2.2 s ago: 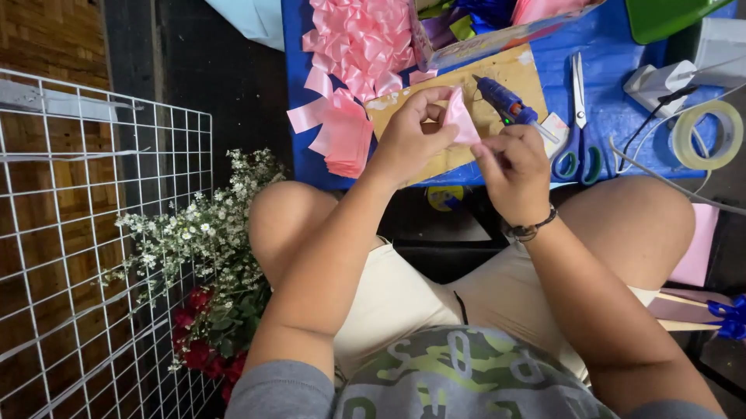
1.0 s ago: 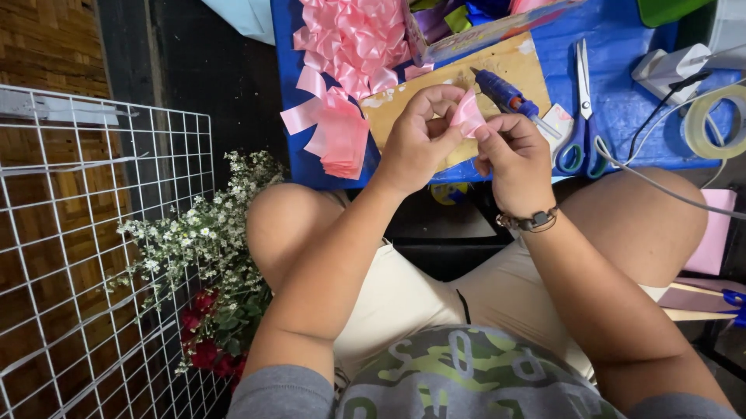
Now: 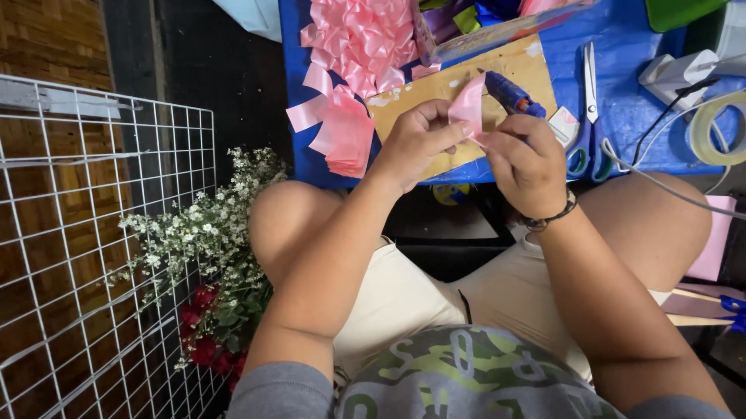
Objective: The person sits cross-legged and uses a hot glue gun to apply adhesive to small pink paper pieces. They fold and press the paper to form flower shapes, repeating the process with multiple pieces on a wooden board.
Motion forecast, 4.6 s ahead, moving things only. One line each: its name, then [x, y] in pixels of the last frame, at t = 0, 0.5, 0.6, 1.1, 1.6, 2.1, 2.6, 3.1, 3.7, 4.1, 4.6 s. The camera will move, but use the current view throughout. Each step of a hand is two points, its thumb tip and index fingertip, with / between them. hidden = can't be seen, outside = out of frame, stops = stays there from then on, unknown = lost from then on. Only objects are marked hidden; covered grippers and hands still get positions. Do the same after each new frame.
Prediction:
pink ribbon piece: [469, 108] [487, 110] [489, 112] [492, 123] [481, 126] [473, 128] [462, 124] [481, 130] stops
left hand: [471, 127]/[466, 115] [477, 126]/[478, 112] [478, 130]/[478, 112] [479, 133]/[490, 102] [474, 140]/[482, 121] [473, 141]/[478, 134] [469, 136]/[471, 129] [475, 152]/[474, 145] [479, 148]/[478, 144] [475, 145]/[474, 143] [478, 140]/[477, 139]
right hand: [484, 141]/[481, 134] [492, 126]/[497, 129] [493, 127]/[499, 130] [487, 132]/[492, 132] [506, 116]/[509, 98] [498, 130]/[489, 129] [487, 140]/[471, 132] [495, 125]/[489, 131] [495, 122]/[489, 136] [497, 124]/[488, 133] [513, 127]/[485, 117]

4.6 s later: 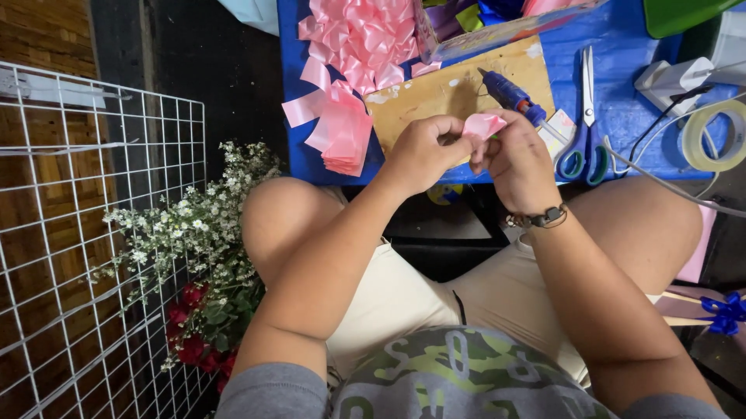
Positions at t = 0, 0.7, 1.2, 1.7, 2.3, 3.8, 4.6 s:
blue hot glue gun: [511, 95] [511, 95] [511, 95] [511, 95] [511, 95] [521, 107] [534, 101]
pink ribbon piece: [483, 126] [474, 121] [446, 93] hidden hidden hidden hidden
pink ribbon piece: hidden hidden hidden hidden hidden [314, 108] [440, 120]
left hand: [478, 140]/[477, 139] [469, 119]/[468, 116] [438, 101]/[437, 103] [373, 33]/[381, 49] [290, 45]/[306, 25] [319, 139]/[311, 133] [426, 131]/[416, 123]
right hand: [514, 128]/[485, 117] [507, 125]/[477, 122] [450, 161]/[452, 119] [428, 224]/[430, 232] [461, 188]/[467, 197] [498, 128]/[508, 121] [512, 119]/[531, 103]

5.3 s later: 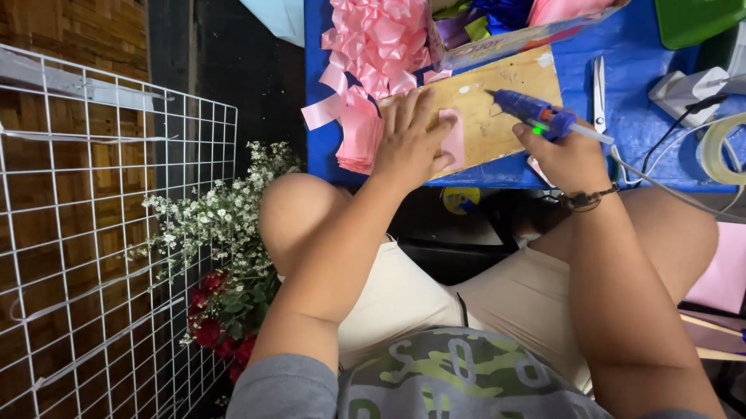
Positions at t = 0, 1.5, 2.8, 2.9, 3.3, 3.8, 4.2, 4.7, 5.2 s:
blue hot glue gun: [533, 113] [493, 127] [500, 151] [503, 154] [536, 114] [517, 112] [520, 106] [520, 106] [474, 134]
pink ribbon piece: [451, 139] [451, 133] [450, 135] [449, 134] [448, 134] [446, 136] [437, 136] [440, 143] [419, 122]
left hand: [451, 159]/[453, 121] [452, 156]/[449, 110] [456, 154]/[449, 108] [457, 157]/[448, 107] [449, 154]/[449, 103] [439, 120]/[434, 115] [441, 126]/[448, 117] [441, 135]/[446, 124] [417, 109]/[420, 106]
right hand: [518, 132]/[531, 124] [481, 139]/[499, 132] [489, 165]/[499, 143] [493, 170]/[520, 179] [515, 140]/[532, 135] [486, 143]/[517, 111] [552, 169]/[590, 103] [511, 136]/[524, 125] [490, 164]/[500, 141]

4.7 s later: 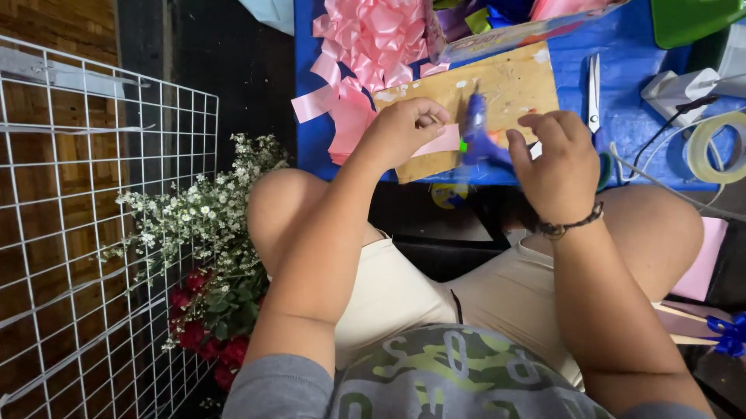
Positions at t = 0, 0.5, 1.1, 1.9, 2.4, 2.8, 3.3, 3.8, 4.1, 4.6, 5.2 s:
blue hot glue gun: [476, 130] [471, 130] [507, 102] stops
pink ribbon piece: [439, 140] [419, 117] [422, 116] [436, 143] [438, 150] [438, 155] [437, 155] [436, 155] [435, 155] [442, 156] [454, 148]
left hand: [441, 131]/[446, 120] [418, 104]/[420, 100] [418, 102]/[420, 96] [442, 133]/[444, 116] [439, 135]/[444, 138] [435, 141]/[437, 142] [433, 143]/[435, 144] [438, 141]/[437, 143] [436, 140]/[438, 143] [429, 134]/[433, 135] [448, 144]/[443, 141]
right hand: [511, 133]/[526, 122] [487, 160]/[497, 138] [520, 135]/[516, 132] [471, 139]/[468, 125] [461, 144]/[458, 137] [461, 152]/[459, 145] [460, 152]/[459, 156] [461, 157]/[451, 147] [462, 154]/[451, 148] [462, 160]/[452, 151] [490, 157]/[484, 149]

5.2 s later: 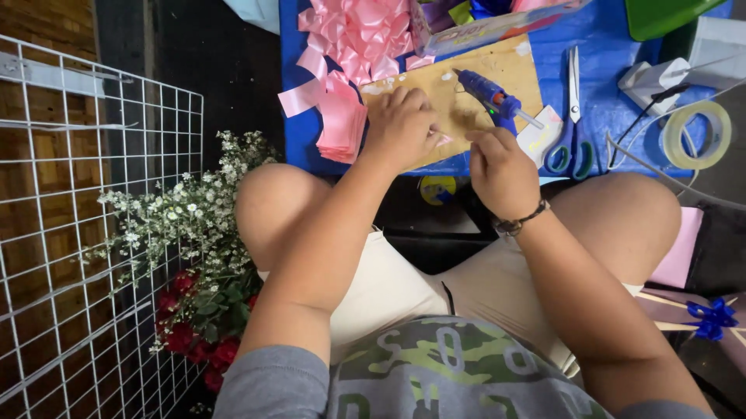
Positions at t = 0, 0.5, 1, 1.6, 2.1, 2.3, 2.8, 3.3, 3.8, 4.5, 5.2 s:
pink ribbon piece: [441, 139] [451, 110] [451, 108] [455, 108] [459, 106] [463, 105] [451, 102] [465, 103] [475, 112] [471, 113] [460, 114]
left hand: [434, 134]/[429, 132] [444, 108]/[432, 76] [451, 114]/[442, 74] [457, 117]/[452, 74] [461, 114]/[456, 71] [476, 124]/[459, 76] [451, 120]/[440, 65] [465, 117]/[451, 68] [465, 123]/[462, 60] [459, 124]/[463, 67] [462, 127]/[468, 88]
right hand: [476, 146]/[470, 139] [459, 144]/[462, 129] [466, 132]/[473, 136] [469, 124]/[471, 124] [476, 123]/[476, 125] [475, 121]/[477, 129] [481, 136]/[481, 118] [470, 126]/[477, 129] [467, 127]/[473, 127] [491, 116]/[488, 96] [490, 114]/[479, 111]

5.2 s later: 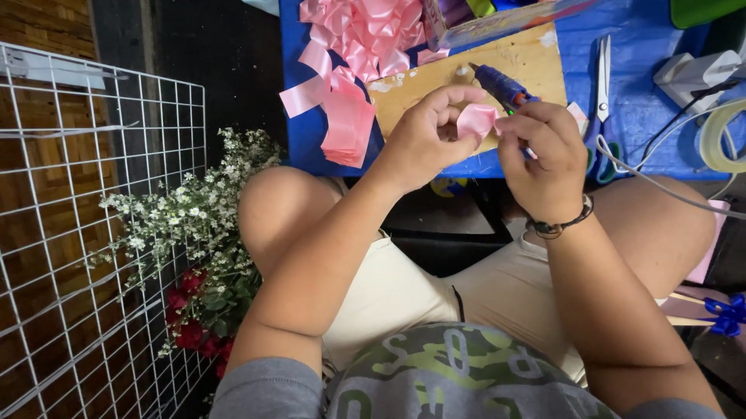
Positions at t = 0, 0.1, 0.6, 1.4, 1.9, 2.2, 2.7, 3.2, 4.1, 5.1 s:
pink ribbon piece: [477, 121] [477, 120] [474, 115] [486, 119] [486, 121] [492, 121] [486, 111] [491, 113] [418, 177] hidden
curled pink ribbon piece: [315, 58] [315, 58] [315, 58] [315, 58] [315, 58] [315, 58] [315, 58] [315, 58] [315, 60] [299, 12]
left hand: [479, 136]/[486, 92] [478, 135]/[484, 91] [479, 131]/[474, 83] [479, 134]/[475, 89] [479, 136]/[475, 91] [484, 136]/[480, 91] [471, 123]/[466, 74] [473, 122]/[467, 81] [311, 79]/[317, 58] [302, 32]/[301, 35]
right hand: [510, 121]/[499, 119] [506, 122]/[497, 120] [500, 132]/[488, 123] [502, 121]/[496, 125] [510, 122]/[493, 110] [505, 119]/[498, 124] [499, 123]/[493, 121] [501, 122]/[489, 131] [418, 167]/[424, 176] [513, 182]/[501, 184]

